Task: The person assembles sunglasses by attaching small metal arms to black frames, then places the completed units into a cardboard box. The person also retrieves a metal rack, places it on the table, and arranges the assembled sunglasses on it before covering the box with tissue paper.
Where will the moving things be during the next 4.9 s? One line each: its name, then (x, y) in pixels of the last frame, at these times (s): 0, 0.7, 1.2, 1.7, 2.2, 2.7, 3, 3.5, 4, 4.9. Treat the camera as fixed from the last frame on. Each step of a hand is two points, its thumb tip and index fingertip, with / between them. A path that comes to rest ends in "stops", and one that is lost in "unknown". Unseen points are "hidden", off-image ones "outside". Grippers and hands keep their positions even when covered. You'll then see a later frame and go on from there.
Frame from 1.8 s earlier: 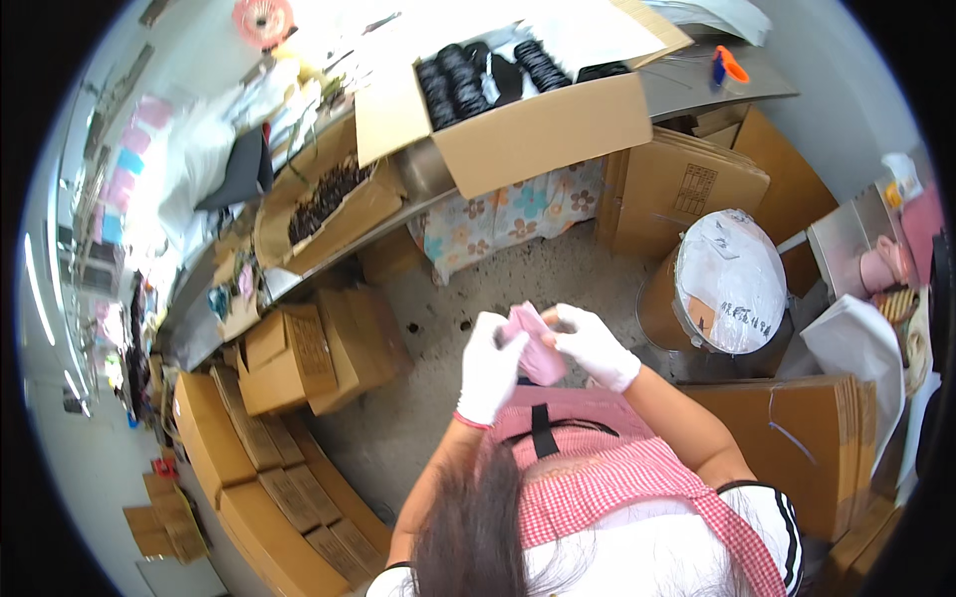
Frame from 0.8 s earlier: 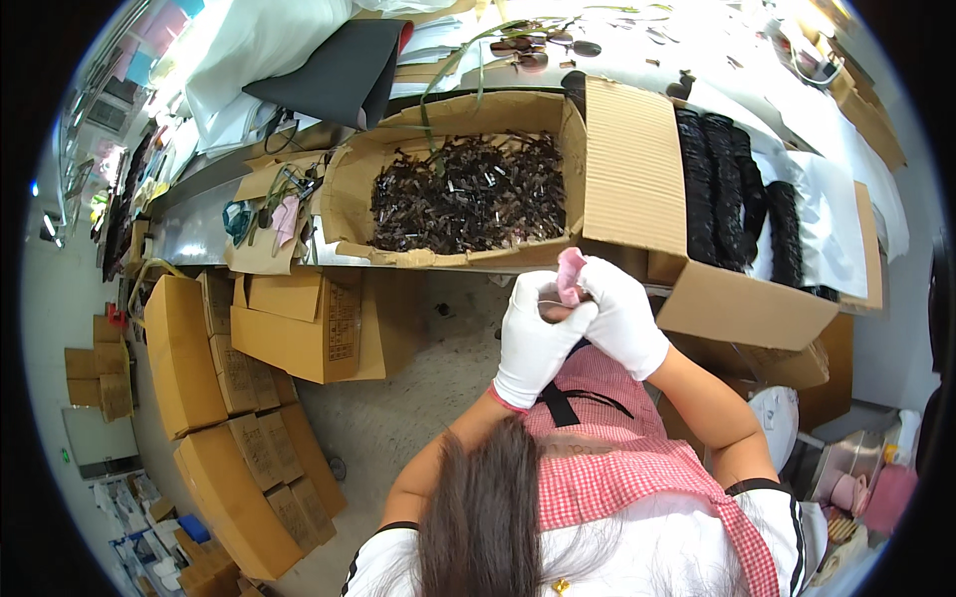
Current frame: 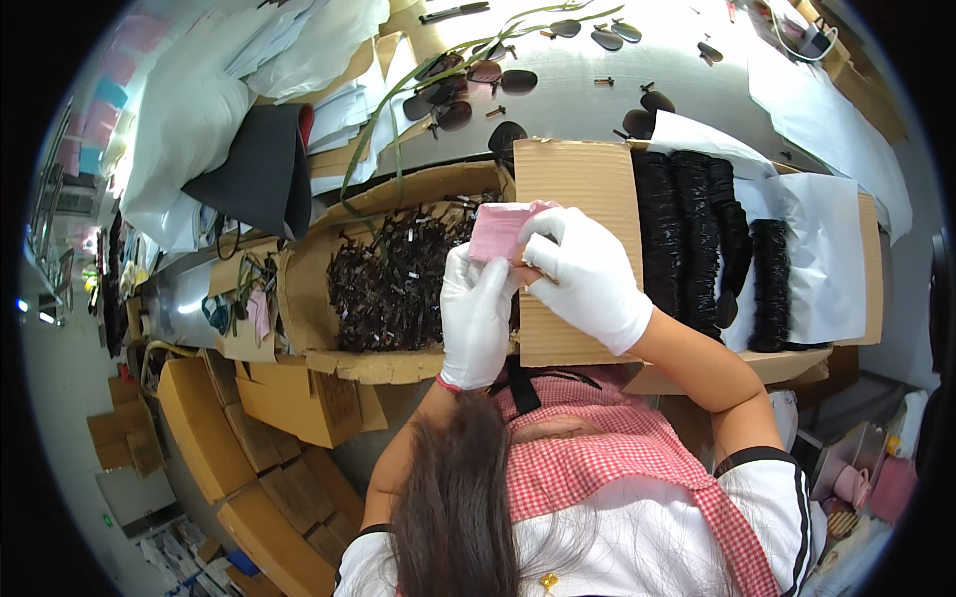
pink paper slip: (503, 230) (451, 226) (495, 234) (453, 191) (435, 154) (467, 76) (482, 41) outside (531, 15) outside
left hand: (497, 260)/(490, 244) (449, 252)/(434, 249) (425, 260)/(380, 198) (396, 182)/(395, 162) (374, 176)/(362, 158) (413, 112)/(420, 76) (428, 57)/(432, 34) (501, 1)/outside (526, 16)/outside outside
right hand: (525, 270)/(529, 261) (467, 260)/(471, 240) (505, 198)/(508, 193) (470, 217)/(474, 196) (482, 138)/(484, 132) (505, 32)/(514, 18) (530, 9)/outside outside outside outside

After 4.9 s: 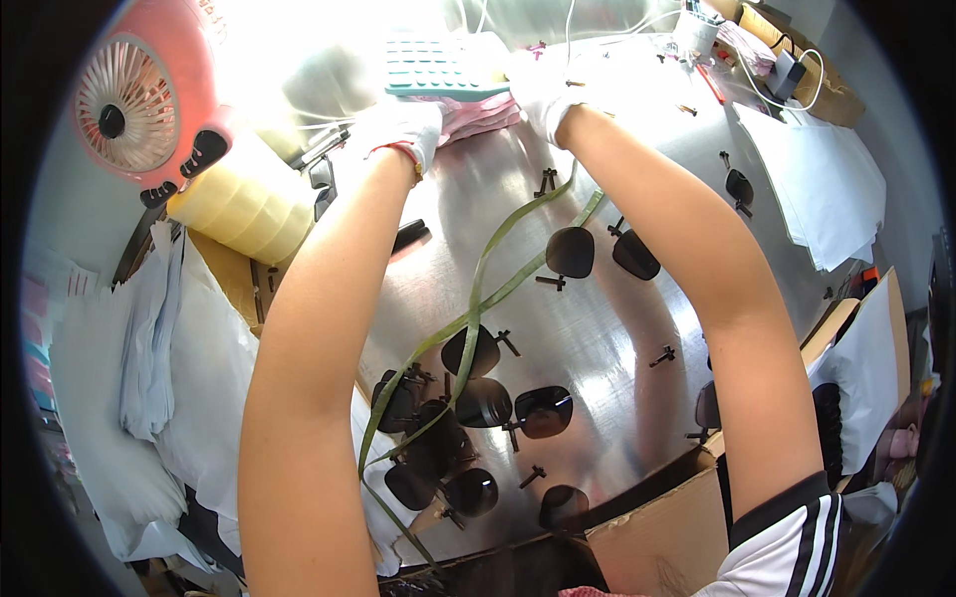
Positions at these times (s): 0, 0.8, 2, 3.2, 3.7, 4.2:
pink paper slip: (460, 116) (453, 135) (453, 135) hidden hidden hidden
white and teal calculator: (444, 66) (470, 99) stops
stack of dark lenses: hidden hidden (595, 332) outside outside (292, 580)
left hand: (444, 100)/(425, 92) (495, 353)/(505, 325) (577, 275)/(609, 293) outside outside (300, 581)/(290, 581)
right hand: (493, 73)/(495, 77) (623, 209)/(635, 170) (666, 204)/(677, 173) outside (313, 553)/(303, 532) (317, 555)/(309, 537)

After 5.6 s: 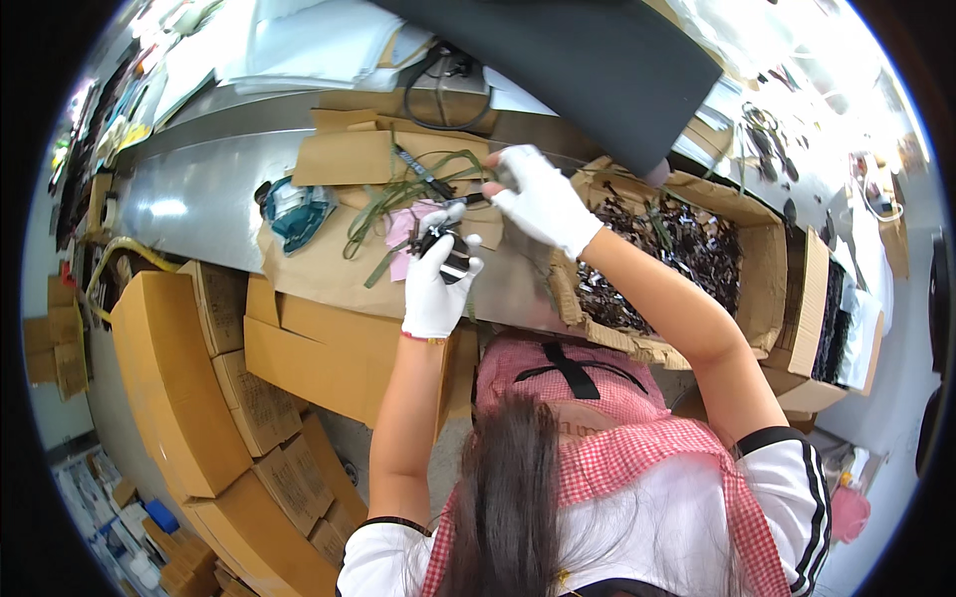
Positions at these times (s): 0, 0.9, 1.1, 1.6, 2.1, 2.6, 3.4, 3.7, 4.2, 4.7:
stack of dark lenses: (447, 254) (713, 351) (709, 357) (689, 348) (711, 361) (744, 358) (824, 329) (830, 337) (821, 336) hidden
long row of black lenses: hidden (833, 317) (833, 317) (833, 317) (833, 317) (833, 317) (819, 309) (818, 299) stops
left hand: (447, 240)/(442, 214) (723, 341)/(722, 336) (714, 354)/(720, 356) (695, 336)/(692, 332) (731, 354)/(729, 350) (746, 361)/(749, 354) (823, 342)/(823, 331) (828, 346)/(832, 330) (818, 342)/(824, 326) (810, 337)/(824, 325)
right hand: (483, 191)/(493, 163) (720, 330)/(726, 323) (715, 337)/(722, 332) (700, 335)/(700, 310) (711, 315)/(716, 304) (795, 354)/(801, 336) (803, 357)/(807, 356) (807, 346)/(812, 343) (813, 340)/(818, 330) (803, 346)/(813, 329)

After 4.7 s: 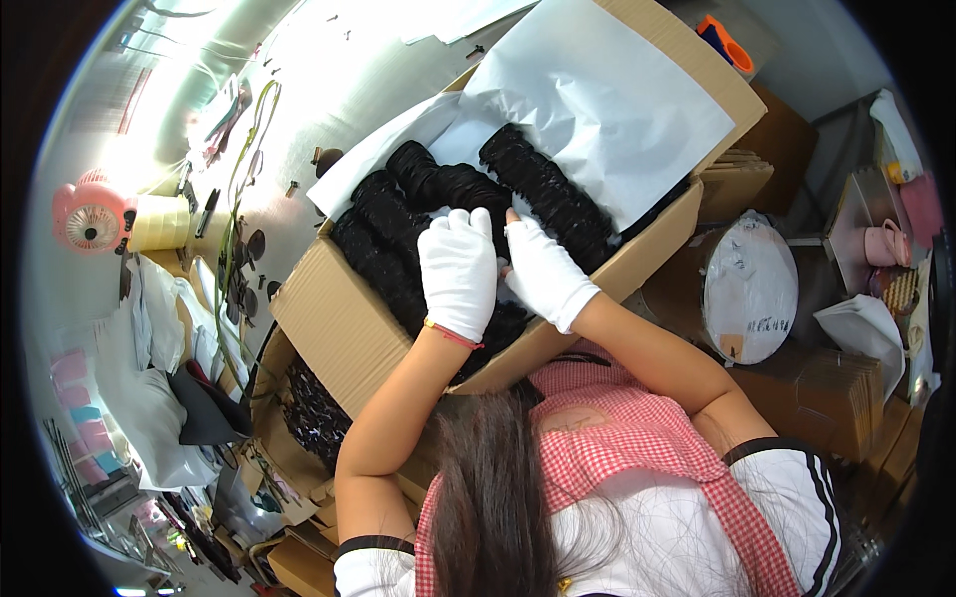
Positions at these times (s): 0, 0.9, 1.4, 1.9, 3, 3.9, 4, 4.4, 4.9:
long row of black lenses: (453, 184) (452, 184) (445, 182) (442, 180) (435, 178) (433, 175) (431, 175) (429, 177) (414, 165)
left hand: (492, 255)/(477, 224) (495, 237)/(462, 181) (465, 202)/(460, 173) (461, 206)/(456, 167) (456, 200)/(448, 169) (446, 209)/(421, 161) (450, 214)/(421, 163) (460, 225)/(409, 174) (459, 206)/(423, 163)
right hand: (510, 266)/(514, 210) (485, 250)/(499, 189) (486, 239)/(480, 183) (479, 232)/(478, 178) (476, 220)/(475, 163) (459, 210)/(453, 153) (451, 211)/(458, 147) (442, 204)/(442, 153) (448, 182)/(449, 166)

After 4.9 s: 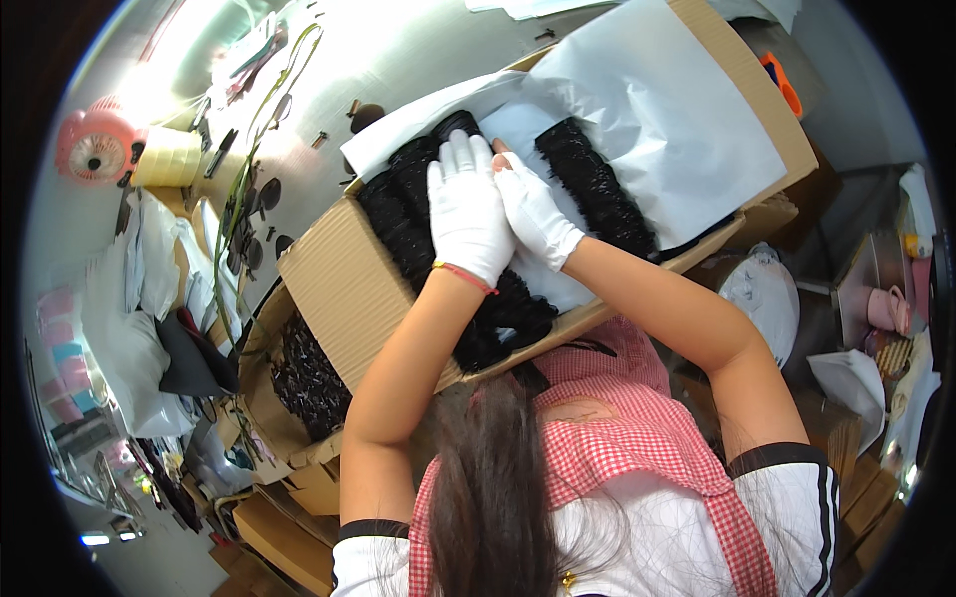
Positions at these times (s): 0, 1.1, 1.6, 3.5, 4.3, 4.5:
long row of black lenses: (460, 137) (481, 173) stops
stack of dark lenses: hidden hidden (289, 197) (276, 489) (247, 419) (242, 403)
left hand: (500, 189)/(471, 137) (384, 148)/(359, 143) (250, 192)/(269, 172) (268, 494)/(264, 480) (229, 419)/(234, 394) (231, 410)/(224, 388)
right hand: (493, 162)/(493, 145) (378, 126)/(387, 98) (280, 181)/(275, 160) unknown

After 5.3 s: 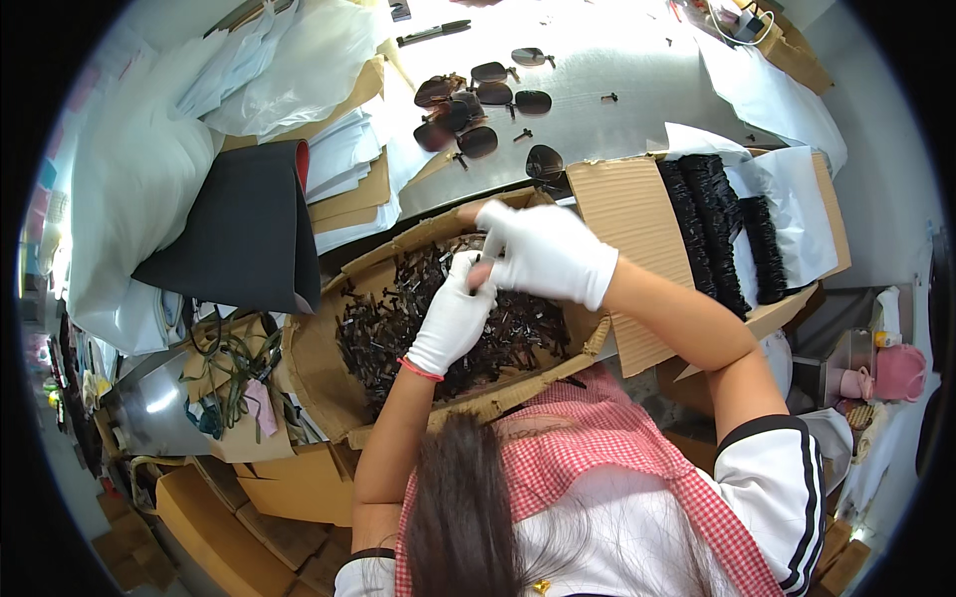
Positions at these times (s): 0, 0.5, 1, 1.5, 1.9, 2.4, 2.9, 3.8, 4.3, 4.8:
stack of dark lenses: (485, 269) (468, 276) (472, 284) (464, 257) (466, 265) (447, 251) (432, 257) (453, 268) (454, 294) (457, 291)
dark sunglass lens: (544, 163) (518, 174) hidden hidden hidden hidden hidden hidden hidden hidden
dark sunglass lens: (476, 142) (476, 142) (474, 144) (469, 186) hidden hidden hidden hidden hidden hidden
left hand: (495, 287)/(483, 256) (466, 247)/(465, 246) (466, 258)/(477, 259) (425, 233)/(460, 222) (436, 234)/(459, 242) (413, 223)/(442, 222) (368, 236)/(427, 223) (482, 268)/(431, 233) (468, 283)/(427, 280) (464, 283)/(433, 279)
right hand: (480, 273)/(481, 219) (527, 179)/(528, 166) (473, 170)/(484, 146) (479, 190)/(491, 189) (448, 140)/(457, 112) (448, 134)/(455, 109) (428, 161)/(429, 126) (425, 242)/(432, 232) (420, 268)/(425, 268) (431, 257)/(441, 278)

